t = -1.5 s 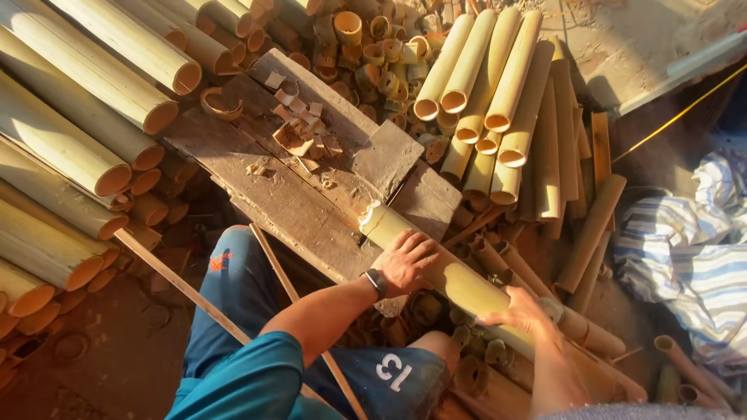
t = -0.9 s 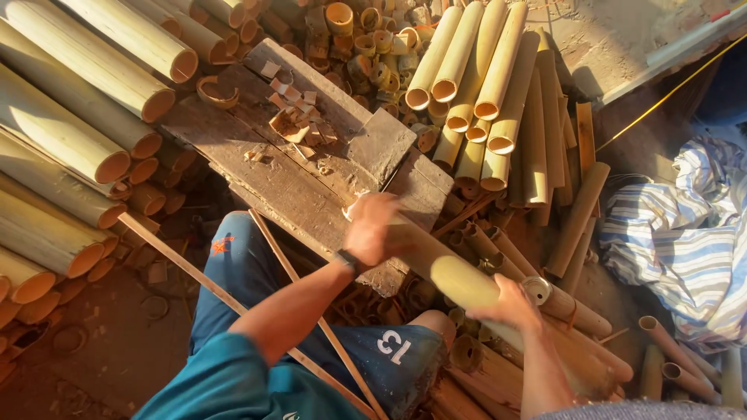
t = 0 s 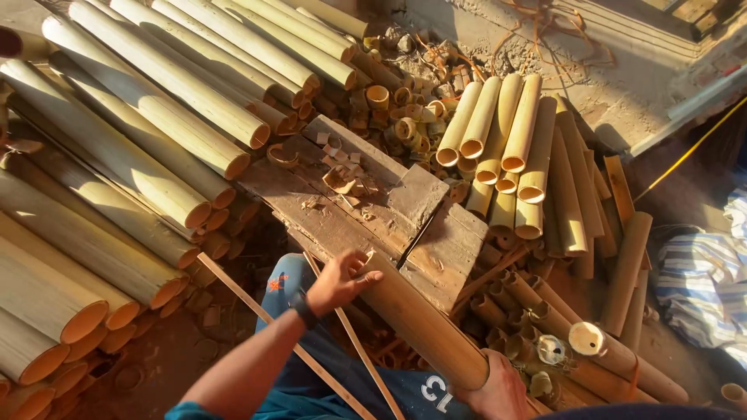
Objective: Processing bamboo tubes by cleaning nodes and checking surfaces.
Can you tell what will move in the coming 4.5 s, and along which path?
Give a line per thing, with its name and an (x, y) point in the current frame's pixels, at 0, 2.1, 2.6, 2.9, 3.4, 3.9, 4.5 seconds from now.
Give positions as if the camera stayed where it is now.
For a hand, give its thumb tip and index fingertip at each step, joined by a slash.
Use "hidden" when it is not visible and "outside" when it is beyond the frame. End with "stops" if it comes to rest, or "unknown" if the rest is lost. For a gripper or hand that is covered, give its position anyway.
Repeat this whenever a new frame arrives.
thick yellow-green bamboo tube: (449, 350) hidden hidden (441, 286) (503, 325) (497, 304) (499, 294)
thin bamboo measuring strip: hidden hidden hidden (449, 275) (496, 297) hidden hidden
left hand: (382, 282)/(363, 261) (375, 351)/(378, 342) unknown

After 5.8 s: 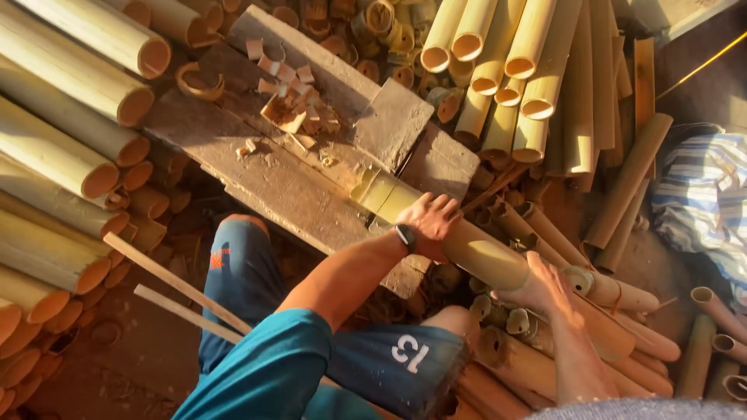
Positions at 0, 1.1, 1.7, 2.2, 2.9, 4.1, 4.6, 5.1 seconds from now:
thick yellow-green bamboo tube: (490, 262) (477, 301) (448, 353) (439, 377) (484, 343) hidden hidden hidden
thin bamboo measuring strip: hidden hidden hidden hidden (512, 356) (641, 382) outside outside
short bamboo node offcut: (371, 187) (362, 204) (323, 242) (181, 157) hidden hidden hidden hidden
left hand: (446, 258)/(459, 207) (378, 294)/(355, 272) (334, 247)/(333, 235) (277, 131)/(147, 115) (502, 349)/(497, 326) (428, 315)/(423, 311) (424, 318)/(423, 315) (420, 310)/(420, 307)
right hand: (495, 296)/(522, 267) (481, 350)/(520, 301) (459, 403)/(491, 340) outside/(473, 367) outside/(518, 414) (613, 416)/outside outside outside

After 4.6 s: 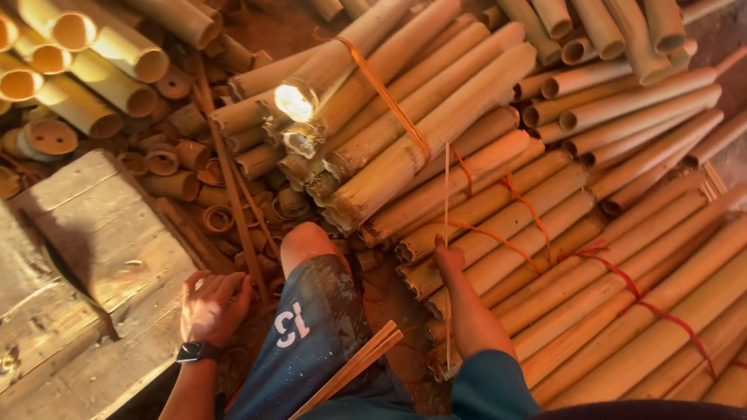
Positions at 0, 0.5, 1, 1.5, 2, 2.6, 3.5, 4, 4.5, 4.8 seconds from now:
long tan bamboo tube with reddish marks: hidden hidden hidden hidden outside outside (279, 271) (241, 303) (246, 278) (229, 281)
bamboo tube with pale closed node end: (344, 52) (344, 52) (344, 52) (344, 52) (361, 37) (361, 55) (358, 105) stops
thick tan bamboo tube with jagged end: (432, 138) (432, 138) (432, 138) (437, 131) (450, 135) (450, 145) (454, 174) stops
thin bamboo measuring strip: (448, 257) (451, 296) (426, 240) (404, 188) (440, 212) (427, 214) (472, 236) (491, 274) (496, 277) (473, 253)
left hand: (249, 280)/(244, 280) (247, 275)/(244, 273) (252, 272)/(248, 272) (276, 248)/(251, 228) (438, 80)/(366, 88) (400, 108)/(399, 121) (208, 367)/(200, 285) outside/(89, 378) outside/(92, 411) outside/(82, 404)
right hand: (436, 234)/(436, 254) (432, 262)/(468, 277) (412, 225)/(416, 237) (380, 185)/(394, 185) (417, 219)/(429, 210) (395, 228)/(410, 222) (470, 252)/(468, 258) (488, 258)/(487, 258) (494, 274)/(503, 271) (416, 257)/(417, 248)

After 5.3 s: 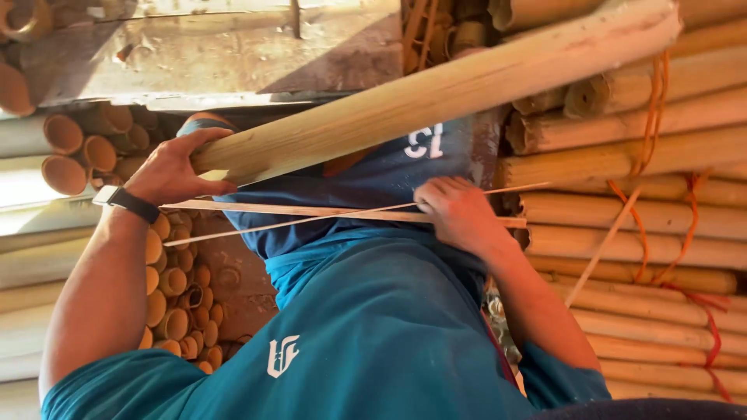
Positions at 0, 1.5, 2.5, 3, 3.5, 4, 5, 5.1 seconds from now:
long tan bamboo tube with reddish marks: (438, 93) (462, 68) (478, 18) (483, 9) outside (486, 27) (447, 143) (422, 142)
thin bamboo measuring strip: (356, 213) (481, 36) outside outside outside (510, 41) (466, 112) (471, 103)
short bamboo end ring: hidden hidden hidden (278, 40) (264, 32) (252, 43) (261, 49) hidden
left hand: (230, 190)/(229, 134) (378, 108)/(362, 46) (394, 68)/(379, 2) (393, 42)/outside (396, 60)/outside (395, 63)/outside (193, 12)/(247, 13) (296, 91)/(258, 54)
right hand: (425, 211)/(427, 206) (503, 95)/(511, 23) (505, 67)/outside (501, 62)/outside (488, 51)/outside (498, 80)/(508, 9) (466, 172)/(493, 110) (455, 163)/(482, 94)

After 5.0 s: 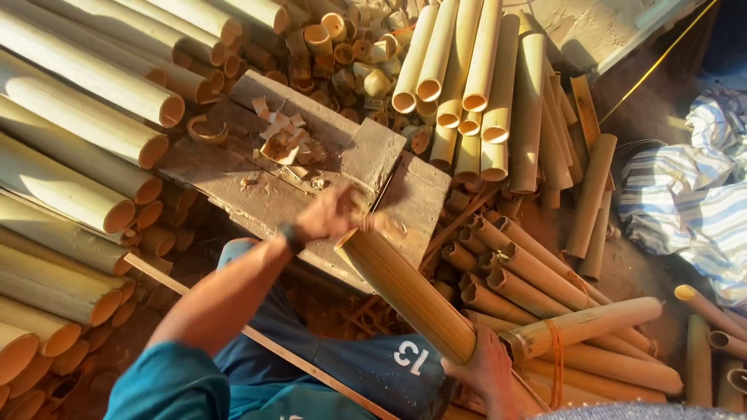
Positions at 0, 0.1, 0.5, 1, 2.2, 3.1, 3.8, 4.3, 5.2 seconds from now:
long tan bamboo tube with reddish marks: (449, 333) (455, 326) (447, 331) (440, 332) (442, 291) (482, 274) (485, 259) (481, 258) (488, 253)
thin bamboo measuring strip: (461, 317) (467, 313) (453, 317) (447, 325) (461, 282) (497, 262) (516, 255) (523, 260) hidden
left hand: (350, 180)/(367, 191) (374, 247)/(362, 214) (351, 240)/(339, 230) (335, 243)/(330, 245) (437, 260)/(437, 249) (411, 254)/(433, 227) (434, 242)/(439, 222) (423, 241)/(430, 226) (433, 244)/(442, 207)
right hand: (444, 359)/(475, 325) (439, 349)/(472, 311) (457, 322)/(459, 314) (432, 349)/(432, 355) (465, 345)/(480, 309) (477, 302)/(493, 265) (482, 287)/(504, 254) (484, 284)/(504, 256) (483, 281)/(502, 253)

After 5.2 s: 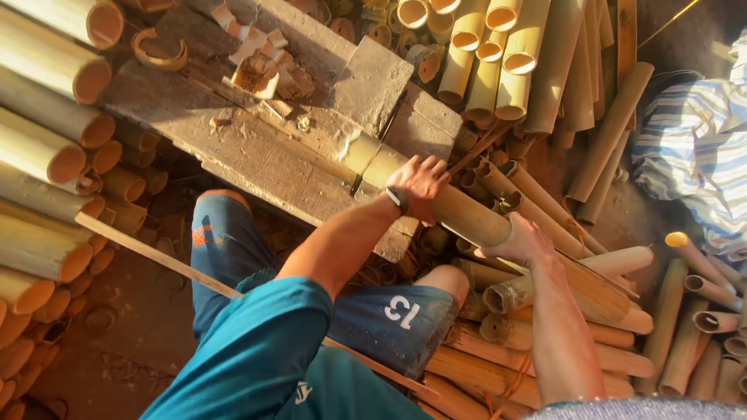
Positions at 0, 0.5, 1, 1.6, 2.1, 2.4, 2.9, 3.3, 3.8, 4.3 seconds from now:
long tan bamboo tube with reddish marks: (490, 231) (467, 270) (468, 316) (454, 237) (189, 38) hidden hidden hidden hidden hidden
bamboo tube with pale closed node end: (570, 278) (570, 278) (570, 278) (570, 278) (570, 278) (570, 278) (570, 278) (604, 260) (585, 318) (450, 316)
thin bamboo measuring strip: hidden hidden (506, 317) (501, 253) (492, 282) (511, 325) (534, 383) (512, 406) (543, 371) (475, 307)
short jagged bamboo offcut: (360, 152) (346, 187) (324, 44) hidden hidden hidden hidden hidden hidden hidden
left hand: (432, 219)/(445, 177) (377, 201)/(341, 170) (306, 94)/(288, 56) (279, 259)/(296, 207) (234, 131)/(231, 123) (332, 121)/(314, 77) (505, 308)/(505, 276) (525, 296)/(508, 257) (476, 352)/(462, 311) (294, 308)/(320, 268)
right hand: (482, 260)/(505, 229) (470, 303)/(495, 263) (459, 346)/(476, 300) (486, 287)/(524, 282) (491, 306)/(503, 320) (498, 340)/(514, 353) (532, 401)/(527, 399) outside (543, 397)/(541, 386) (490, 315)/(492, 300)

